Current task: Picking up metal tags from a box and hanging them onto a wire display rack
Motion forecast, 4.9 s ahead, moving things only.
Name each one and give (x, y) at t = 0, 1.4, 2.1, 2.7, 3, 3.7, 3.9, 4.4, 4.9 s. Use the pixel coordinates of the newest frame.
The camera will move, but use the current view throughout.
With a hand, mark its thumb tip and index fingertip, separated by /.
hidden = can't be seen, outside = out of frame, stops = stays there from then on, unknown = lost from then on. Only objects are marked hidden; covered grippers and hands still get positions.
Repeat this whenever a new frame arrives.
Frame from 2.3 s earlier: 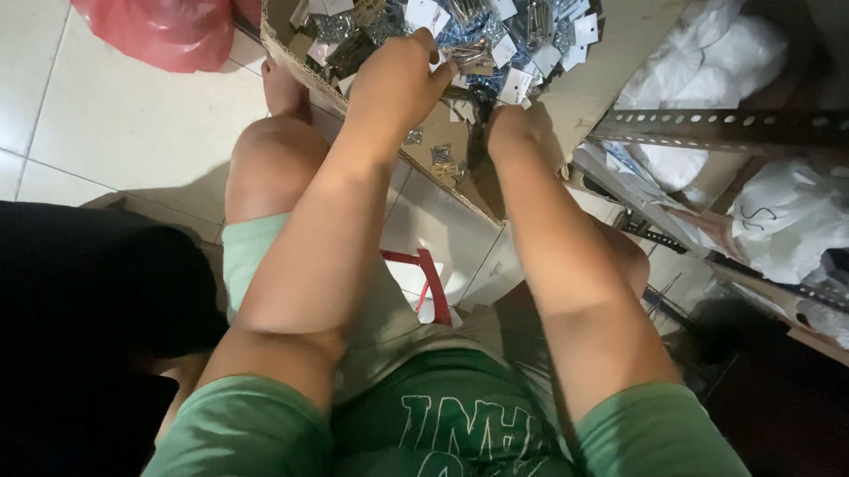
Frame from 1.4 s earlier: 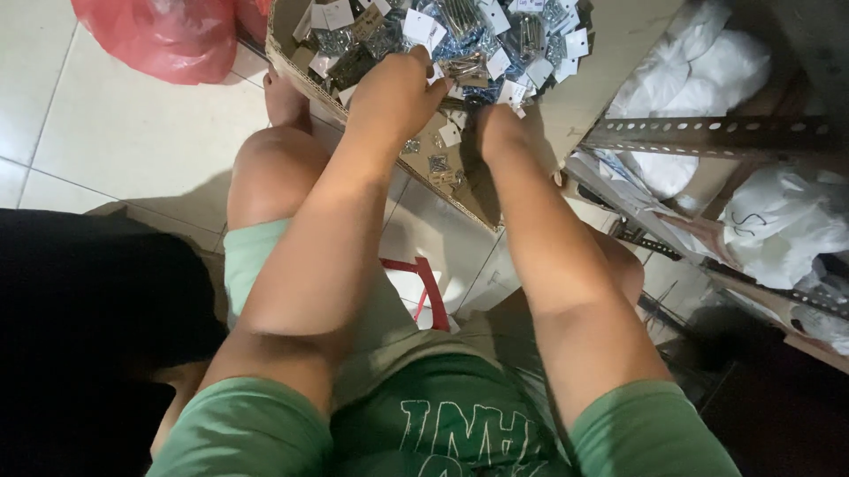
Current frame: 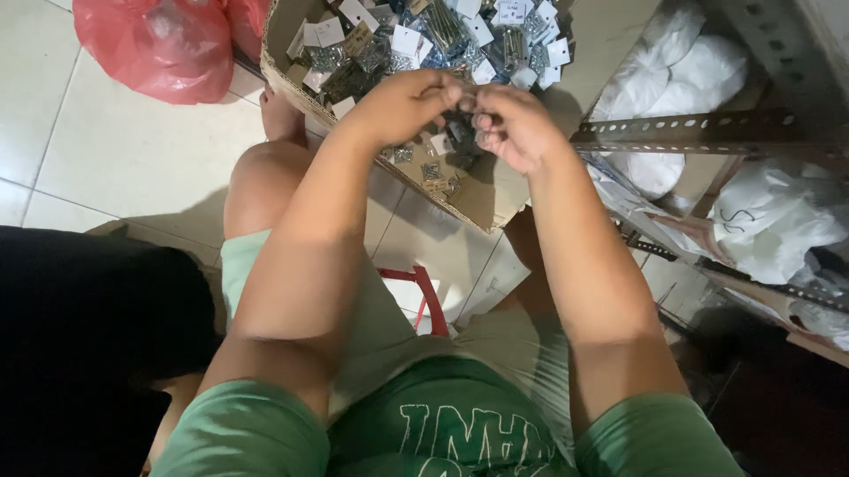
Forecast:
small metal-parts packet with white card: (464, 95) (428, 66) (446, 65) (501, 199) (578, 288) hidden hidden hidden hidden
small metal-parts packet with white card: hidden hidden (455, 148) (515, 188) (572, 235) hidden hidden hidden hidden
left hand: (458, 95)/(459, 93) (429, 66)/(409, 94) (437, 75)/(432, 98) (479, 196)/(465, 182) (544, 255)/(536, 237) unknown
right hand: (480, 99)/(473, 103) (441, 153)/(441, 148) (469, 152)/(458, 135) (509, 202)/(515, 195) (546, 248)/(553, 247) unknown

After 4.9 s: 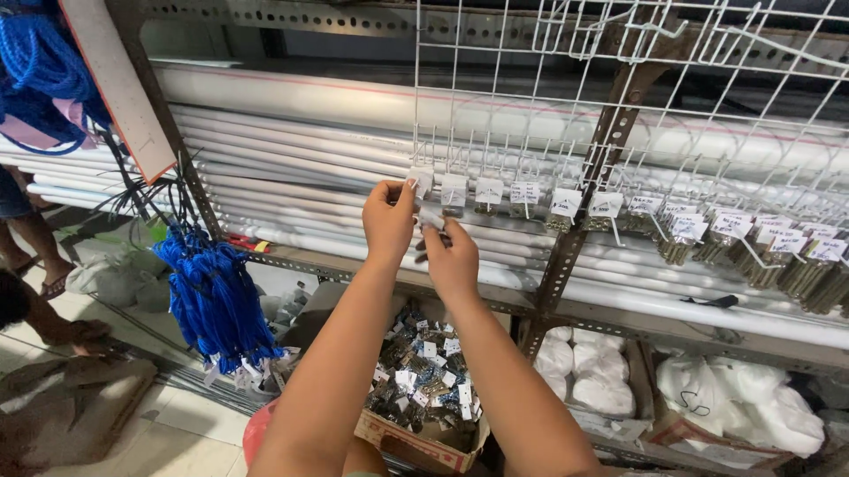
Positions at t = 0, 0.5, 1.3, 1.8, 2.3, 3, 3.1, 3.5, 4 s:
small metal-parts packet with white card: (430, 221) (436, 254) (413, 193) (413, 195) (420, 192) hidden hidden hidden hidden
left hand: (410, 183)/(410, 190) (430, 257)/(428, 256) (410, 190)/(413, 201) (405, 190)/(411, 201) (409, 204)/(408, 211) (392, 358)/(390, 364) (397, 366)/(393, 368) (406, 396)/(396, 408) (406, 394)/(395, 407)
right hand: (430, 224)/(431, 223) (436, 259)/(436, 265) (423, 198)/(425, 192) (418, 202)/(423, 194) (418, 246)/(418, 216) (461, 415)/(466, 410) (458, 426)/(466, 423) (443, 458)/(444, 450) (483, 425)/(488, 432)

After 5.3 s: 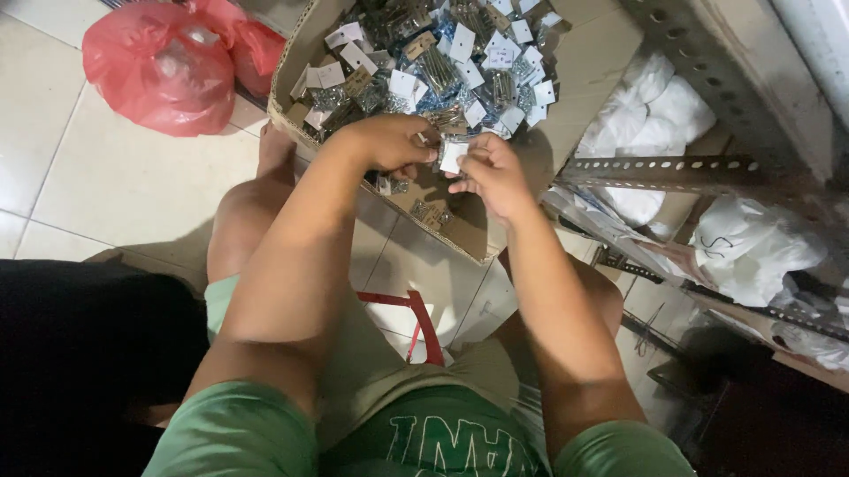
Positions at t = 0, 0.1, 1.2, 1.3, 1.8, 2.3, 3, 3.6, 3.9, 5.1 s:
small metal-parts packet with white card: (452, 155) (453, 154) (514, 221) (527, 245) (558, 325) (638, 329) hidden hidden hidden hidden
small metal-parts packet with white card: hidden hidden (462, 146) (487, 183) (537, 270) (629, 333) hidden hidden (763, 256) (608, 318)
left hand: (433, 155)/(434, 142) (435, 154)/(439, 138) (441, 160)/(458, 165) (465, 201)/(486, 203) (536, 283)/(525, 287) (645, 369)/(636, 350) unknown
right hand: (463, 160)/(468, 149) (462, 159)/(466, 148) (537, 223)/(521, 200) (542, 239)/(533, 218) (572, 318)/(576, 312) (626, 337)/(622, 326) unknown

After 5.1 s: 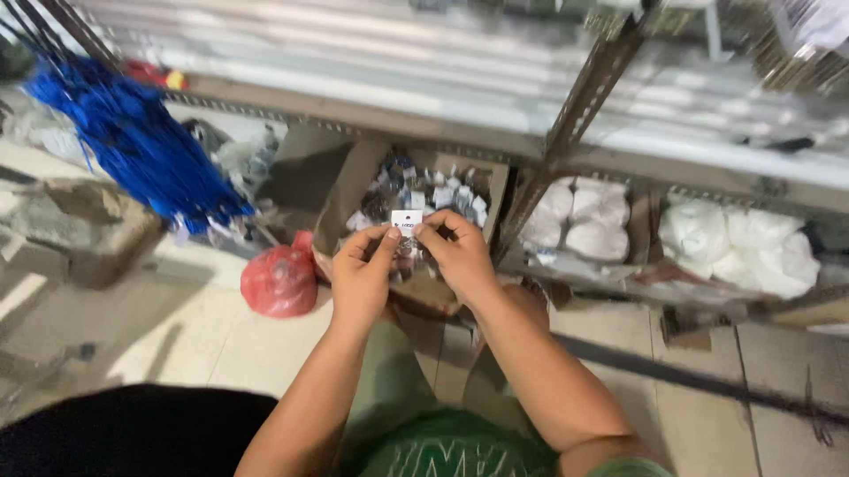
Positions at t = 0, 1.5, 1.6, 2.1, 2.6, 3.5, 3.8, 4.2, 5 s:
small metal-parts packet with white card: (407, 228) outside outside hidden hidden hidden hidden hidden hidden
left hand: (393, 229)/(396, 227) outside/(357, 4) (362, 50)/(352, 57) (390, 231)/(388, 235) (394, 244)/(386, 255) (396, 245)/(382, 255) (394, 248)/(383, 255) (394, 251)/(382, 256) (396, 252)/(388, 263)
right hand: (420, 225)/(420, 230) (380, 74)/(380, 86) (386, 155)/(389, 155) (445, 274)/(455, 268) (456, 256)/(467, 251) (453, 242)/(465, 228) (444, 277)/(451, 279) (457, 283)/(463, 288) (441, 266)/(445, 263)

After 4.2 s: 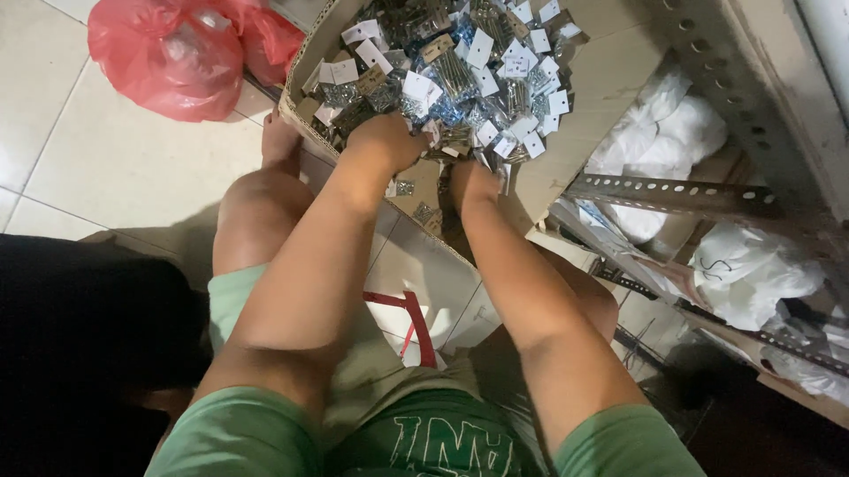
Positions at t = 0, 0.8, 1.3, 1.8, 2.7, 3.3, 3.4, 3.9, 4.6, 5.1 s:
small brass-parts packet with white card: hidden hidden hidden hidden hidden hidden hidden (460, 171) (493, 166) (529, 270)
small brass-parts packet with white card: hidden hidden (438, 125) (413, 128) (412, 137) (417, 136) (418, 135) (438, 123) (471, 152) (483, 229)
left hand: (427, 137)/(394, 122) (431, 145)/(403, 142) (439, 133)/(429, 128) (412, 139)/(404, 126) (409, 150)/(402, 134) (413, 151)/(401, 140) (417, 146)/(404, 136) (439, 140)/(429, 130) (472, 173)/(462, 163) (490, 241)/(485, 225)
right hand: (464, 181)/(466, 188) (471, 173)/(473, 165) (462, 162)/(466, 149) (454, 179)/(457, 183) (450, 171)/(447, 176) (458, 168)/(458, 173) (458, 171)/(460, 175) (475, 168)/(477, 156) (486, 174)/(497, 165) (527, 265)/(531, 257)

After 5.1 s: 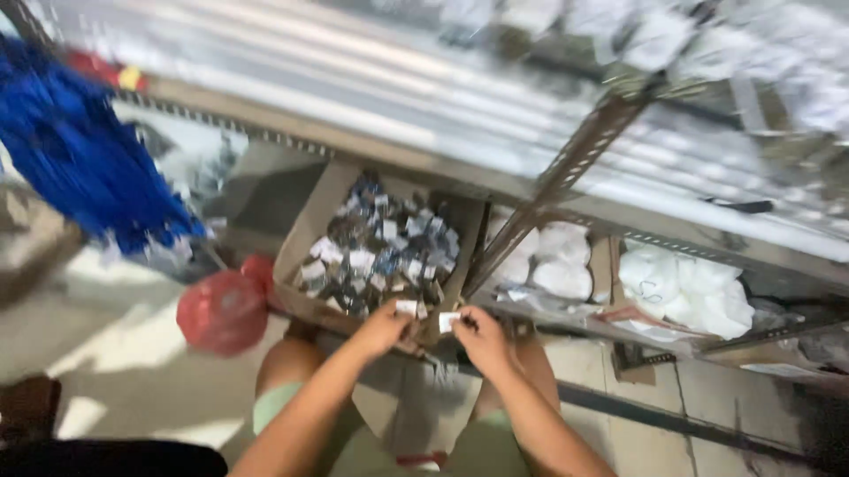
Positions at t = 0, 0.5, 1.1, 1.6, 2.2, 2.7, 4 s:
small brass-parts packet with white card: (448, 323) (478, 217) (522, 80) (524, 28) (527, 23) (531, 19) hidden
small brass-parts packet with white card: (409, 310) (425, 234) (445, 82) (457, 77) (448, 303) (477, 234) (512, 29)
left hand: (413, 313)/(413, 310) (477, 213)/(438, 239) (515, 53)/(473, 94) (505, 49)/(484, 81) (451, 323)/(445, 309) (479, 245)/(477, 245) (459, 144)/(449, 157)
right hand: (453, 325)/(455, 319) (480, 212)/(479, 202) (535, 53)/(526, 67) (520, 55)/(521, 81) (454, 301)/(458, 302) (493, 230)/(488, 234) (491, 149)/(489, 183)

